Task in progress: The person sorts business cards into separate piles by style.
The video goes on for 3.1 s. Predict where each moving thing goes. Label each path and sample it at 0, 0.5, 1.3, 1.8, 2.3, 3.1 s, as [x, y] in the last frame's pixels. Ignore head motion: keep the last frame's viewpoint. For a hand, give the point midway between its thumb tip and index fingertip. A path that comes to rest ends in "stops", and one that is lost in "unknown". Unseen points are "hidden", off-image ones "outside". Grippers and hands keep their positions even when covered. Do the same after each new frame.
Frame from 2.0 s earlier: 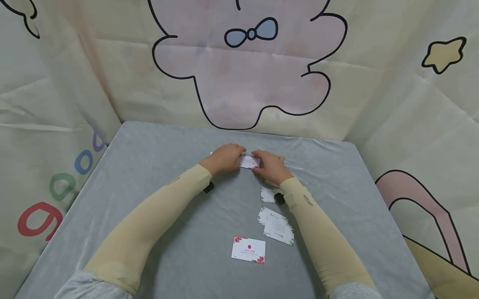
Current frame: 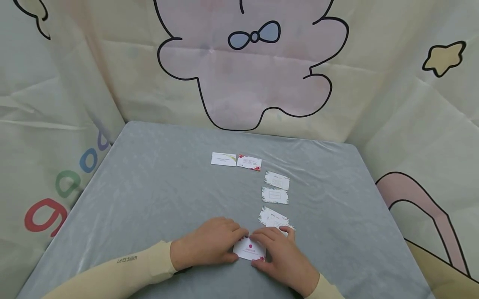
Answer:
white business card with red flowers and round logo: [250, 249] [250, 243] [249, 184] [250, 162] [250, 162] [254, 164]
left hand: [244, 247] [245, 240] [246, 182] [247, 160] [246, 160] [256, 164]
right hand: [255, 252] [257, 247] [258, 186] [257, 164] [257, 162] [268, 167]

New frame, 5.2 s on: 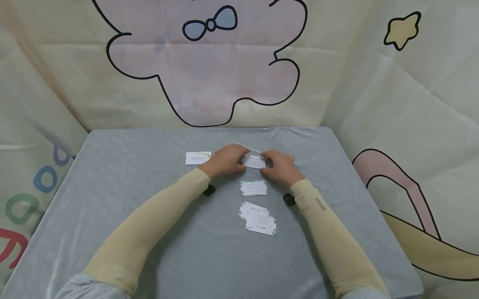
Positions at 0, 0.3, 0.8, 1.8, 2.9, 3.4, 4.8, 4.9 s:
white business card with green leaf border: [254, 189] [254, 189] [255, 188] [254, 177] [256, 160] stops
left hand: [250, 160] [250, 175] [251, 189] [251, 174] [254, 158] [253, 160] [253, 221] [253, 221]
right hand: [264, 163] [263, 177] [263, 191] [264, 179] [265, 161] [266, 162] [270, 229] [270, 228]

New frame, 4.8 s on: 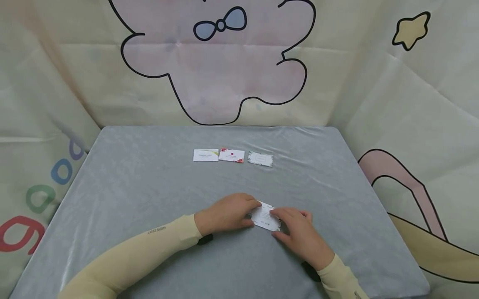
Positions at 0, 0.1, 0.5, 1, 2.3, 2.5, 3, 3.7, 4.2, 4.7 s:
white business card with green leaf border: [266, 220] [265, 220] [265, 219] [266, 219] [261, 162] stops
left hand: [259, 217] [259, 217] [259, 217] [260, 216] [256, 161] [257, 154] [257, 157] [255, 175] [253, 205] [253, 208]
right hand: [276, 225] [276, 225] [275, 224] [275, 223] [271, 166] [272, 159] [273, 161] [273, 177] [268, 214] [268, 216]

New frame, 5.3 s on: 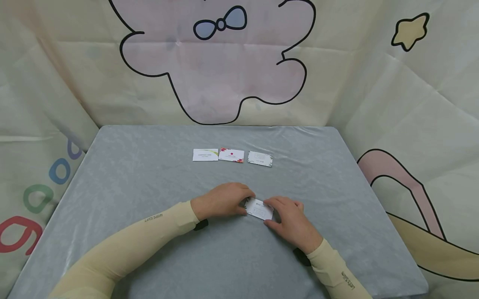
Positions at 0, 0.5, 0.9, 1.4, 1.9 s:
white business card with green leaf border: [259, 209] [259, 209] [260, 185] [261, 158] [261, 158]
left hand: [252, 208] [252, 206] [254, 182] [257, 156] [257, 156]
right hand: [268, 215] [267, 213] [268, 188] [271, 159] [270, 159]

